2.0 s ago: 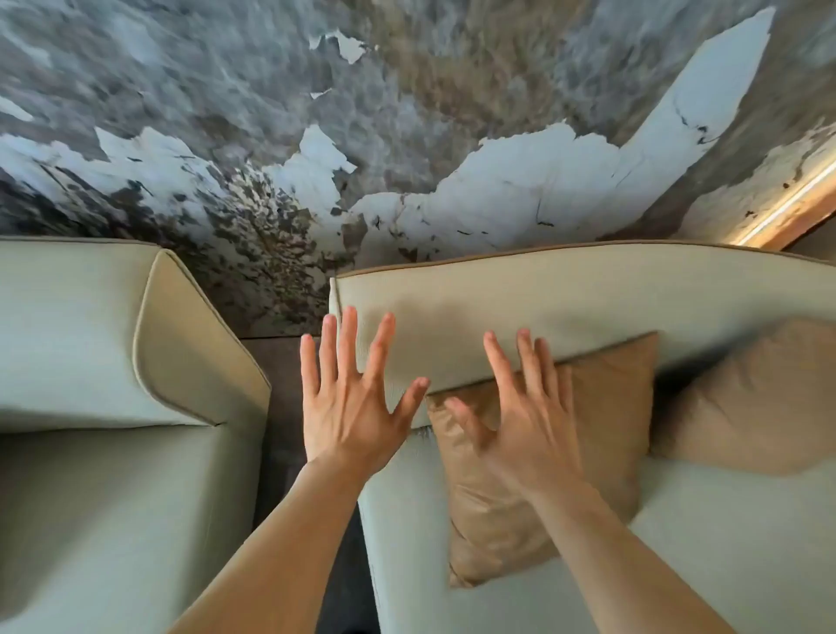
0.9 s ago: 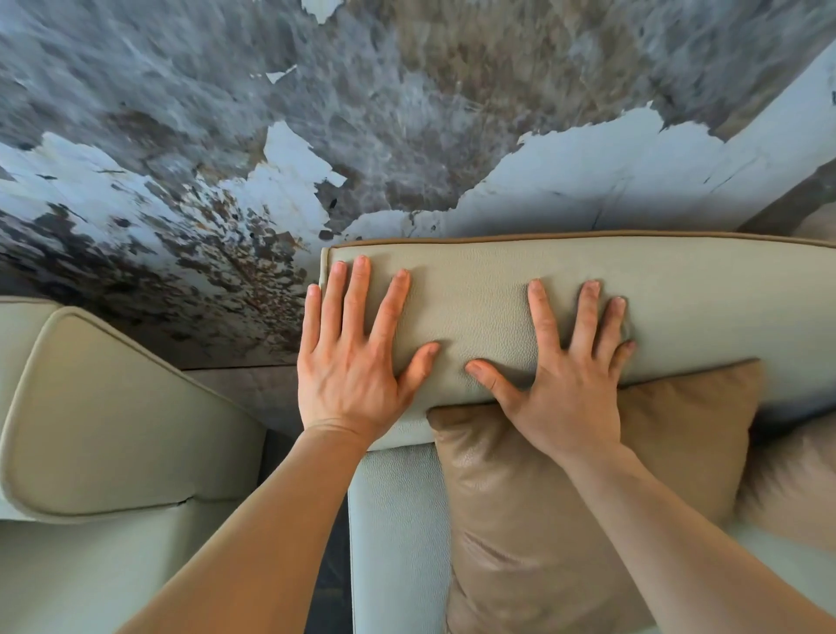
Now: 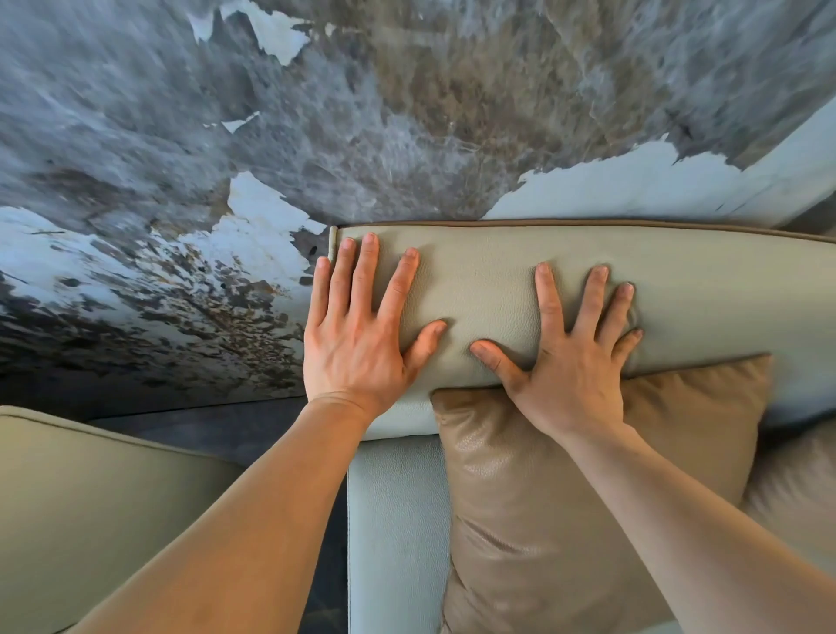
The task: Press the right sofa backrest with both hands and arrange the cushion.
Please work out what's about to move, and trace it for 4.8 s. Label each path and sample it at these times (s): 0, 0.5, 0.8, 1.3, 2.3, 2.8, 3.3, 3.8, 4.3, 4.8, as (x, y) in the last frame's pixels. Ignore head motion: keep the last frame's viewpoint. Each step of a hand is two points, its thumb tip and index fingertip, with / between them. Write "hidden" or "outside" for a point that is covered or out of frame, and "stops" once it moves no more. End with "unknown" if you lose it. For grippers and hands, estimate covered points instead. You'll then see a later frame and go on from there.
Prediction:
cream curved sofa section with rounded seat: (777, 425) (771, 582) (771, 582) (771, 582) (647, 466) (609, 455) (592, 455) (607, 506) stops
left hand: (435, 315)/(399, 249) (435, 312)/(407, 247) (501, 365)/(461, 287) outside (833, 380)/outside (806, 360)/outside outside outside unknown
right hand: (480, 340)/(549, 268) (528, 361)/(568, 279) (767, 491)/(778, 366) outside outside outside outside outside unknown

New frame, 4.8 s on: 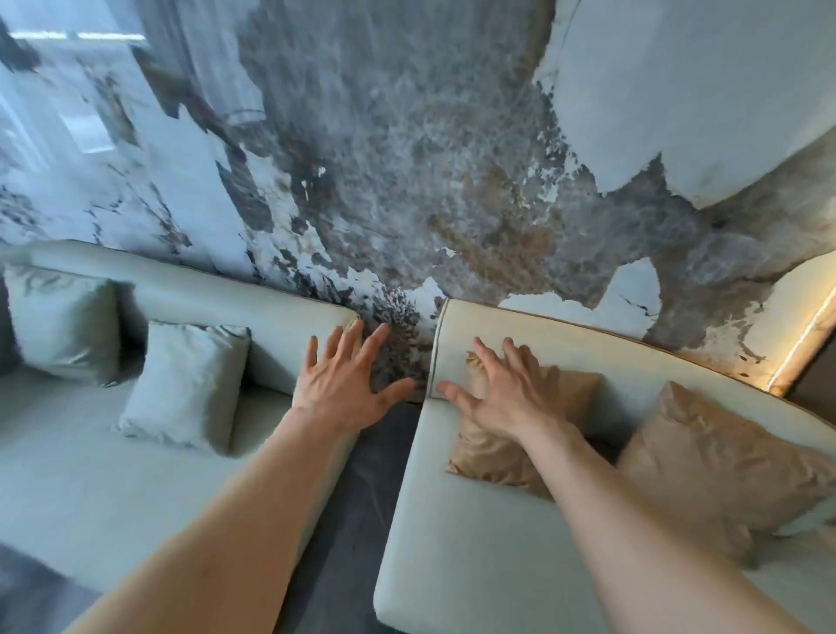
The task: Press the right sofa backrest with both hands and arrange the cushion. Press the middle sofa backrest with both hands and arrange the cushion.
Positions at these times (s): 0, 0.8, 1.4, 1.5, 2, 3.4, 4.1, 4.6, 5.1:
pale green sofa section with curved armrest: (124, 451) (124, 451) (124, 451) (124, 451) (211, 313) (230, 297) (130, 386) stops
left hand: (413, 377)/(384, 318) (149, 342)/(131, 293) (211, 319)/(213, 291) (228, 325)/(231, 297) (273, 340)/(269, 298) (298, 313)/(290, 278) (259, 305)/(259, 278) (97, 282)/(99, 257) outside
right hand: (438, 384)/(476, 337) (179, 345)/(232, 301) (237, 328)/(277, 306) (251, 335)/(288, 314) (279, 353)/(304, 313) (308, 326)/(326, 289) (265, 313)/(295, 297) (115, 288)/(165, 275) outside

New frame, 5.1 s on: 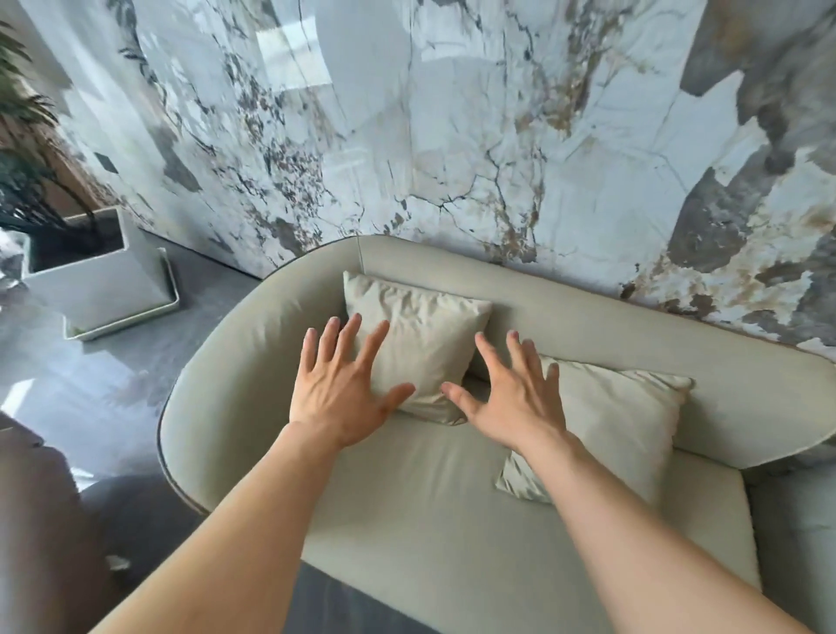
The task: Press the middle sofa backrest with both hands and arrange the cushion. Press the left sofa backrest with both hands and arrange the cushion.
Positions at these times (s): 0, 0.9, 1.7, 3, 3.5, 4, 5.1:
pale green sofa section with curved armrest: (451, 451) (451, 451) (474, 421) (434, 405) (438, 396) stops
left hand: (409, 377)/(382, 312) (375, 283)/(362, 241) (366, 274)/(358, 245) (377, 255)/(371, 229) (365, 248)/(370, 225) (306, 199)/(334, 182) (219, 246)/(282, 243)
right hand: (441, 378)/(478, 326) (405, 298)/(442, 271) (381, 283)/(411, 262) (391, 266)/(421, 248) (376, 252)/(410, 246) (328, 210)/(377, 219) (217, 289)/(253, 330)

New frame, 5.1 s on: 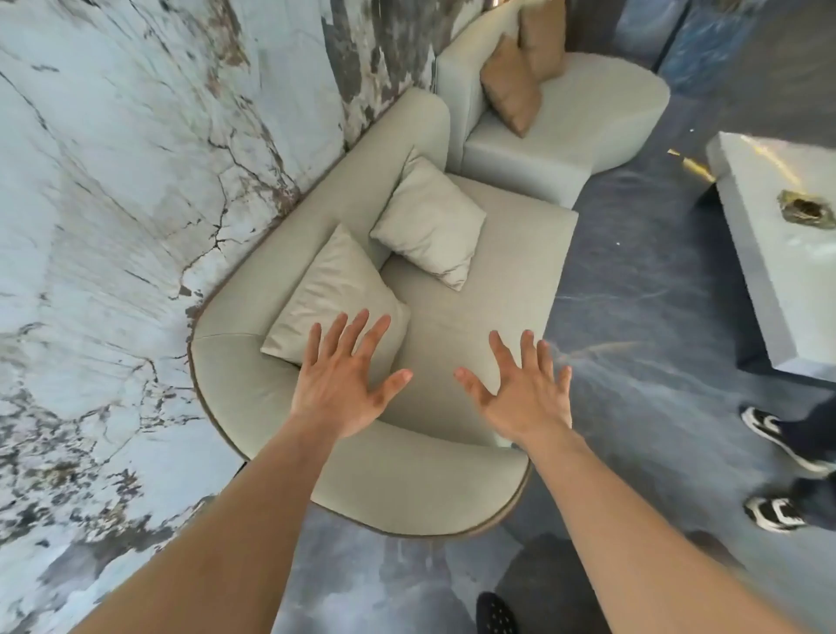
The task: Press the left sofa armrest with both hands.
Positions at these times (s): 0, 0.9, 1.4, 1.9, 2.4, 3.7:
pale green sofa section with curved armrest: (425, 314) (417, 338) (420, 331) (434, 306) (447, 276) (451, 270)
left hand: (407, 367)/(384, 311) (329, 459)/(327, 413) (337, 444)/(334, 402) (363, 395)/(358, 359) (390, 343)/(383, 313) (392, 338)/(386, 310)
right hand: (462, 367)/(497, 329) (343, 472)/(387, 438) (356, 457)/(395, 429) (381, 404)/(416, 382) (406, 349)/(437, 332) (410, 346)/(439, 330)

